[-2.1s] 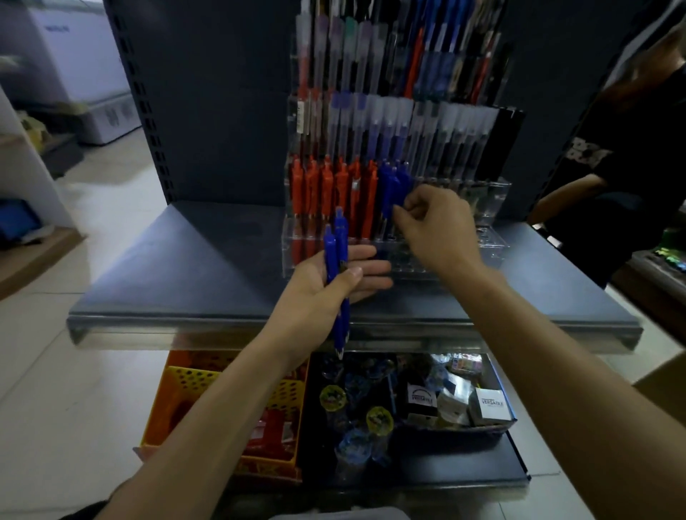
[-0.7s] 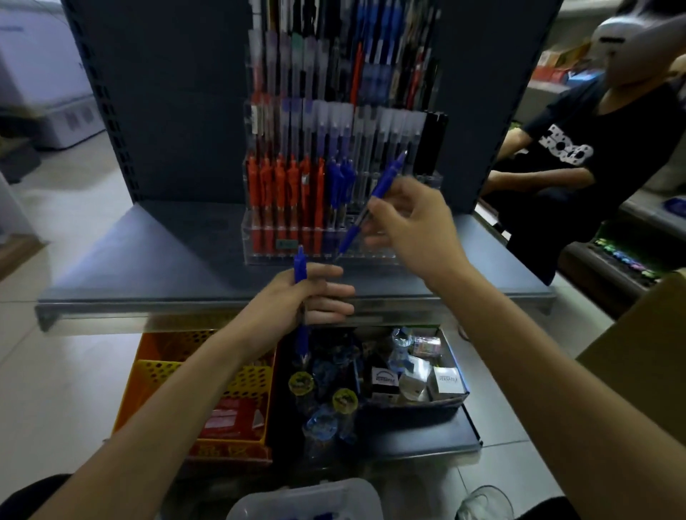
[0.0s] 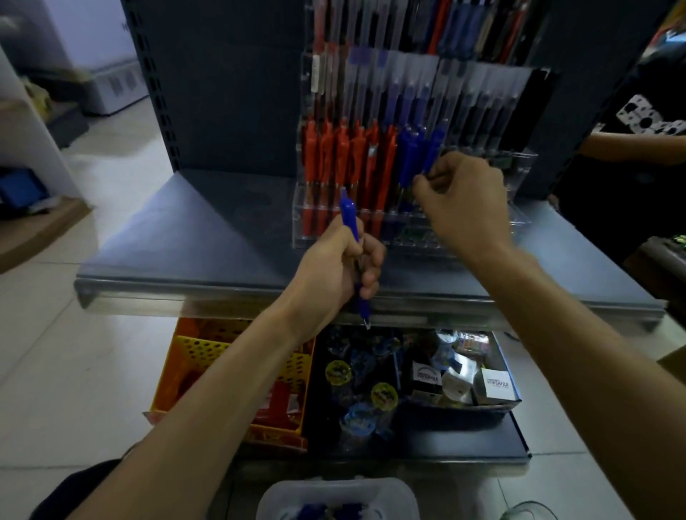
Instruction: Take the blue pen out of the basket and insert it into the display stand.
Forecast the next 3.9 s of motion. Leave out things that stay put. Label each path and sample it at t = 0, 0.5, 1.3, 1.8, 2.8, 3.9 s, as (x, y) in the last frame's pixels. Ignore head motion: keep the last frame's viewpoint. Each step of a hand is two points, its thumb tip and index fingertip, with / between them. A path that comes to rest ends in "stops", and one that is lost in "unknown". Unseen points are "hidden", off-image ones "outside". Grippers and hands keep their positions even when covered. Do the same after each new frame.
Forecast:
blue pen: (426, 172) (416, 185) (414, 184) (414, 184) (414, 184) hidden
blue pen: (355, 257) (369, 260) (425, 289) (481, 136) (426, 186) hidden
left hand: (355, 249)/(358, 242) (375, 250)/(384, 241) (419, 293)/(427, 261) (396, 279)/(420, 263) (394, 346)/(423, 318) outside/(341, 467)
right hand: (417, 173)/(421, 181) (408, 194)/(414, 198) (429, 280)/(427, 269) (478, 130)/(486, 131) (419, 197)/(422, 187) outside/(365, 466)

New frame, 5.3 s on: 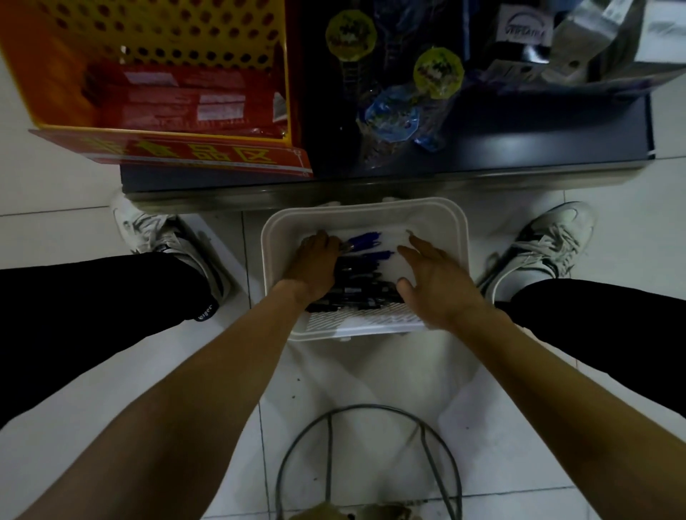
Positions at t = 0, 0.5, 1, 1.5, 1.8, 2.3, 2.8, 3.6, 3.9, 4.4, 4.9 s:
bunch of blue pens: (348, 252) (350, 249) (348, 259) (346, 259) (347, 264) (346, 252) (336, 207) hidden hidden hidden hidden
left hand: (331, 265)/(336, 241) (338, 255)/(335, 240) (346, 269)/(336, 259) (345, 270)/(334, 263) (343, 273)/(339, 266) (352, 271)/(349, 275) (365, 234)/(334, 251) unknown
right hand: (396, 278)/(397, 244) (396, 277)/(396, 251) (401, 277)/(400, 256) (403, 271)/(399, 253) (404, 269)/(400, 251) (409, 265)/(405, 226) (431, 220)/(437, 170) unknown

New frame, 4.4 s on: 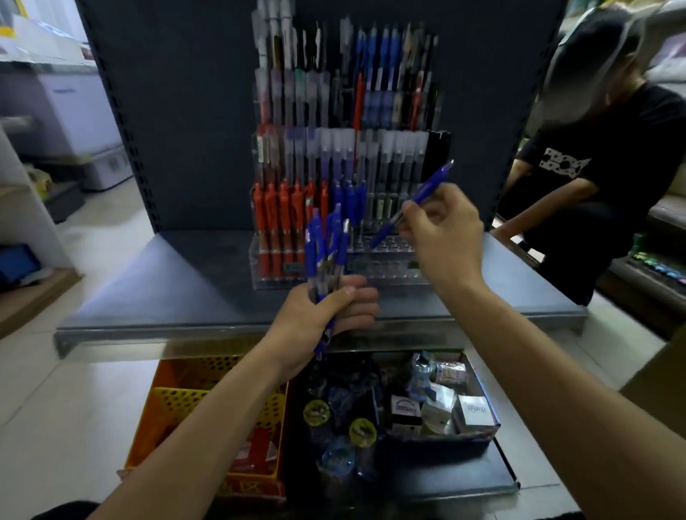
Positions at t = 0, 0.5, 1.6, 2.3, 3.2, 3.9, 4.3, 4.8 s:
bunch of blue pens: (326, 277) (316, 253) (331, 266) (319, 276) (318, 245) (324, 251) (338, 258) (345, 257)
blue pen: (413, 204) (375, 185) (360, 222) (360, 222) hidden hidden hidden hidden
blue pen: hidden hidden (347, 254) (394, 216) (373, 221) (365, 230) (366, 224) hidden
left hand: (354, 285)/(365, 280) (332, 265)/(337, 261) (344, 272)/(358, 269) (334, 274)/(347, 269) (331, 257)/(345, 236) (337, 256)/(348, 241) (351, 270)/(364, 249) (357, 272)/(373, 263)
right hand: (407, 201)/(412, 204) (371, 184)/(371, 182) (344, 249)/(338, 259) (393, 230)/(377, 220) (360, 230)/(370, 245) (356, 232)/(364, 240) (389, 228)/(380, 243) (393, 226)/(394, 228)

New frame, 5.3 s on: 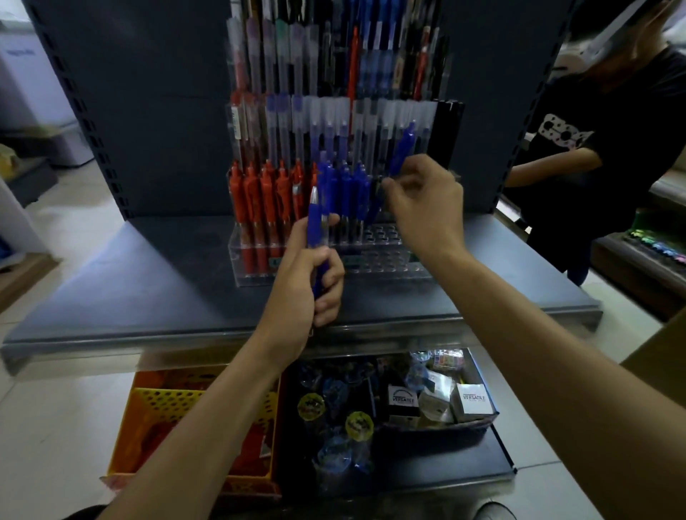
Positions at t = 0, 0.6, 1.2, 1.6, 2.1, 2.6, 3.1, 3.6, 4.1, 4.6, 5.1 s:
bunch of blue pens: (319, 238) (334, 243) hidden hidden hidden hidden hidden hidden hidden hidden hidden
blue pen: (391, 174) (369, 214) (369, 214) hidden hidden hidden hidden hidden hidden hidden hidden
blue pen: hidden (341, 232) (420, 188) (380, 201) (372, 217) (377, 215) hidden hidden hidden hidden hidden
blue pen: hidden hidden (334, 256) (333, 236) (327, 239) (352, 260) (389, 223) (393, 179) (374, 211) (381, 210) (374, 220)
left hand: (329, 243)/(349, 223) (328, 252)/(349, 269) (343, 252)/(360, 245) (341, 234)/(359, 217) (322, 247)/(360, 241) (354, 261)/(350, 230) (320, 246)/(372, 265) (355, 286)/(367, 279) (354, 306)/(360, 281) (323, 342)/(331, 302) (319, 343)/(328, 290)
right hand: (387, 178)/(391, 176) (386, 227)/(377, 225) (416, 186)/(409, 198) (374, 198)/(374, 210) (365, 215)/(374, 220) (378, 260)/(364, 230) (388, 236)/(392, 230) (376, 197)/(375, 208) (363, 219)/(372, 229) (370, 229)/(374, 229) (364, 224)/(374, 238)

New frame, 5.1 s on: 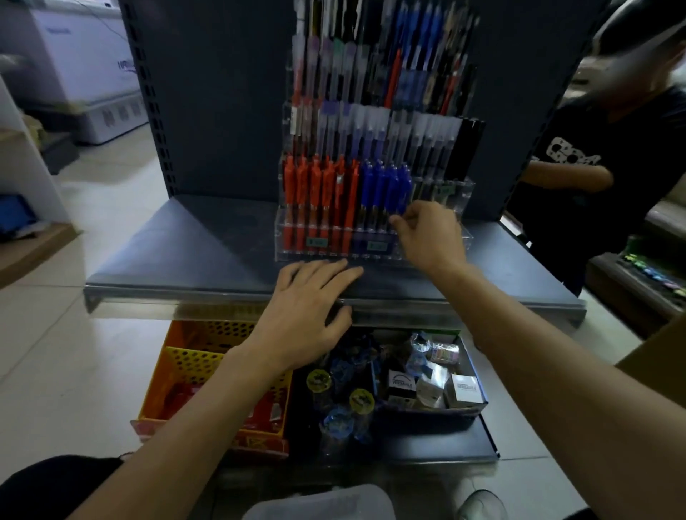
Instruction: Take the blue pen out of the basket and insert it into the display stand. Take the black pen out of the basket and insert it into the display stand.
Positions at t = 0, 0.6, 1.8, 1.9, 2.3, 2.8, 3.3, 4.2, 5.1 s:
bunch of black pens: hidden hidden outside outside outside outside outside outside (352, 432)
left hand: (350, 306)/(358, 266) (343, 298)/(348, 246) outside/(322, 495) outside/(324, 506) outside outside outside outside (379, 404)/(386, 392)
right hand: (391, 214)/(399, 227) (369, 276)/(370, 237) outside/(333, 502) outside/(334, 507) outside/(341, 517) outside/(342, 516) outside/(343, 509) (352, 458)/(347, 477) (371, 374)/(368, 375)

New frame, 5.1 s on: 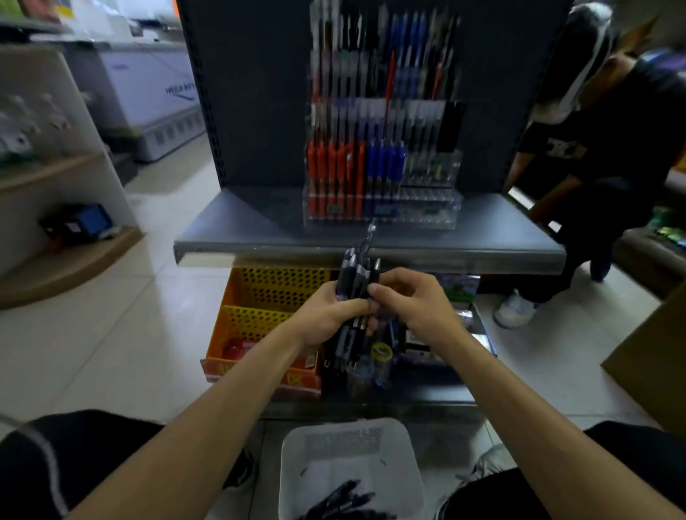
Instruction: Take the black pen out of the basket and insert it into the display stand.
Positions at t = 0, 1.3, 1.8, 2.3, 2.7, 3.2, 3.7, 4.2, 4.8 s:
bunch of black pens: (353, 306) (365, 228) (379, 200) (379, 201) (376, 203) (376, 203) (373, 226) (372, 230) (361, 208)
black pen: (369, 300) (430, 195) (436, 153) (412, 172) (412, 165) (408, 182) (404, 172) stops
black pen: hidden hidden hidden hidden hidden hidden (382, 192) (427, 134) (414, 170)
left hand: (377, 306)/(382, 300) (389, 224)/(382, 234) (403, 201)/(398, 206) (401, 200)/(398, 209) (400, 202)/(397, 212) (400, 206)/(398, 209) (399, 224)/(393, 229) (397, 237)/(391, 237) (385, 203)/(381, 208)
right hand: (370, 286)/(369, 288) (419, 205)/(415, 205) (421, 163)/(420, 167) (403, 179)/(407, 181) (405, 171)/(413, 183) (403, 186)/(404, 188) (380, 186)/(381, 191) (439, 116)/(436, 126) (411, 162)/(414, 174)

